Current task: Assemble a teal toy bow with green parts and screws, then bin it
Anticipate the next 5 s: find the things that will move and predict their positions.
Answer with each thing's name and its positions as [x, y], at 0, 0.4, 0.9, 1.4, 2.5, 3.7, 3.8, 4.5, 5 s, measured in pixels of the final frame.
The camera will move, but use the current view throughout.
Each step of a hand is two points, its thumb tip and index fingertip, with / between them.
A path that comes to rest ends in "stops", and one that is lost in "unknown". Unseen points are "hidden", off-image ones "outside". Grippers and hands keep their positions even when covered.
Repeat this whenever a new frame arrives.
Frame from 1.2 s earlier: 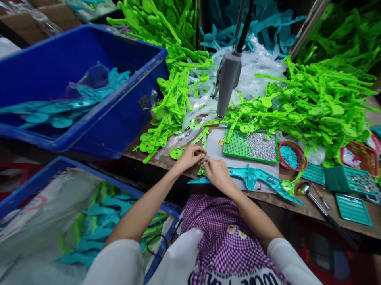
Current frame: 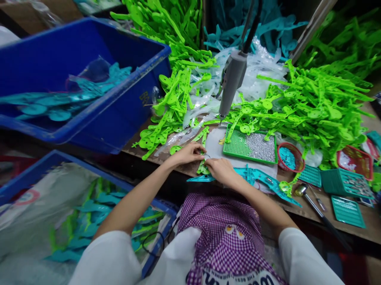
right hand: [208, 165]/[205, 165] [211, 169]/[208, 168] [211, 169]/[206, 167] [211, 169]/[208, 167] [214, 173]/[207, 165] [217, 175]/[209, 168] [220, 176]/[212, 170] [220, 180]/[214, 176] [223, 171]/[223, 172]

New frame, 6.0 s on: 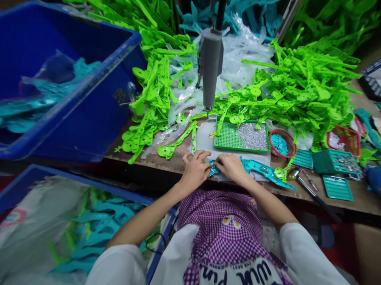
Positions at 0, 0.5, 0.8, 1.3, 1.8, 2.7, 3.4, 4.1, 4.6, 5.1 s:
clear plastic limb insert: hidden hidden hidden hidden [175, 131] [175, 131] [171, 129] [182, 166] [155, 151] [185, 135]
left hand: [209, 167]/[212, 171] [209, 167]/[210, 171] [209, 167]/[210, 171] [204, 166]/[206, 160] [175, 185]/[176, 179] [167, 144]/[163, 136] [156, 140]/[156, 139] [165, 169]/[164, 168] [165, 164]/[159, 161] [195, 152]/[188, 147]
right hand: [214, 163]/[216, 163] [227, 162]/[229, 165] [227, 161]/[228, 163] [226, 160]/[226, 156] [203, 170]/[199, 166] [216, 185]/[210, 183] [200, 178]/[195, 180] [197, 167]/[193, 162] [208, 150]/[204, 151] [197, 152]/[197, 154]

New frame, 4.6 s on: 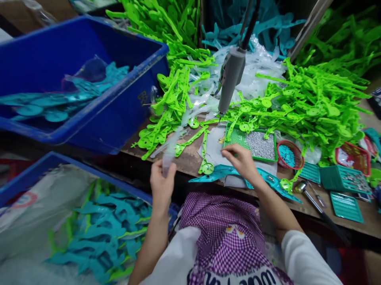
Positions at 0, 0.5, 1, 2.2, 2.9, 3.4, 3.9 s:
clear plastic limb insert: [171, 149] [197, 137] [199, 137] [196, 138] [197, 142] [196, 143] [202, 147]
left hand: [177, 162]/[171, 159] [204, 155]/[198, 149] [205, 155]/[197, 147] [202, 152]/[195, 149] [202, 154]/[197, 147] [200, 154]/[197, 148] [203, 156]/[200, 150]
right hand: [219, 153]/[215, 154] [206, 154]/[205, 157] [206, 154]/[204, 157] [214, 153]/[209, 152] [214, 163]/[209, 160] [213, 163]/[203, 157] [213, 168]/[209, 163]

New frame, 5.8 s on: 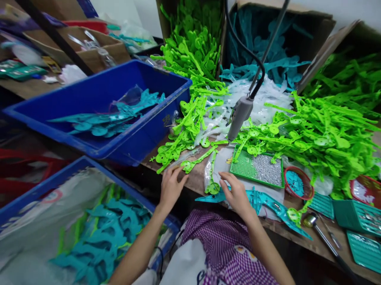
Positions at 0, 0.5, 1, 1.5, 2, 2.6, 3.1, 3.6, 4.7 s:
green bow limb cover half: [199, 160] [192, 148] [214, 199] [211, 182] [210, 174] stops
left hand: [187, 173]/[185, 169] [176, 168]/[177, 170] [210, 176]/[207, 169] [216, 157]/[212, 152] [213, 159]/[214, 155] [215, 160]/[218, 156] [215, 160]/[217, 156] [214, 161]/[216, 158] [215, 191]/[208, 190]
right hand: [219, 179]/[214, 171] [211, 173]/[207, 167] [209, 191]/[206, 194] [214, 211]/[212, 191] [211, 195]/[211, 183] [212, 195]/[213, 182] [213, 194]/[207, 189] [207, 186]/[200, 180] [217, 196]/[208, 189]

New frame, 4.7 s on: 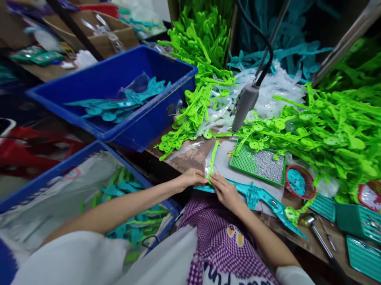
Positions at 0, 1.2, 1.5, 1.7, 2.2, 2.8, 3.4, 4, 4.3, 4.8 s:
gray electric screwdriver: [245, 105] [245, 105] [245, 105] [245, 102] [266, 117] [267, 124] [283, 121] [225, 113] [221, 115] [226, 111]
left hand: [213, 181]/[206, 180] [215, 150]/[218, 147] stops
right hand: [215, 186]/[207, 178] [241, 123]/[245, 108] [234, 141]/[233, 134] [242, 114]/[249, 101] [259, 113]/[253, 120] [262, 123]/[255, 126] [269, 120]/[255, 119] [218, 115]/[216, 124] [212, 116]/[214, 127] [218, 112]/[217, 123]

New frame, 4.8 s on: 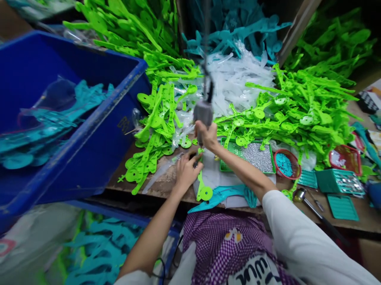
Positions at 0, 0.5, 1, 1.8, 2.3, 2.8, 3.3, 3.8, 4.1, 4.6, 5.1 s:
gray electric screwdriver: [203, 119] [268, 137] [251, 124] [253, 123] [255, 123] [254, 123] [266, 147] [203, 153] [214, 147] [231, 143] [227, 141]
left hand: [198, 163]/[201, 155] [189, 169]/[183, 159] [197, 186]/[188, 175] [200, 192]/[189, 176] [201, 196]/[188, 179] [204, 192]/[188, 178] [205, 193]/[192, 181] [204, 194]/[193, 181] [204, 194]/[192, 181] [200, 189]/[186, 177] [202, 176]/[192, 167]
right hand: [193, 121]/[195, 133] [261, 138]/[249, 136] [243, 123]/[238, 128] [244, 124]/[239, 129] [247, 123]/[240, 127] [247, 123]/[239, 127] [257, 154]/[232, 147] [191, 163]/[193, 167] [199, 156]/[199, 161] [213, 153]/[217, 156] [213, 151]/[214, 152]

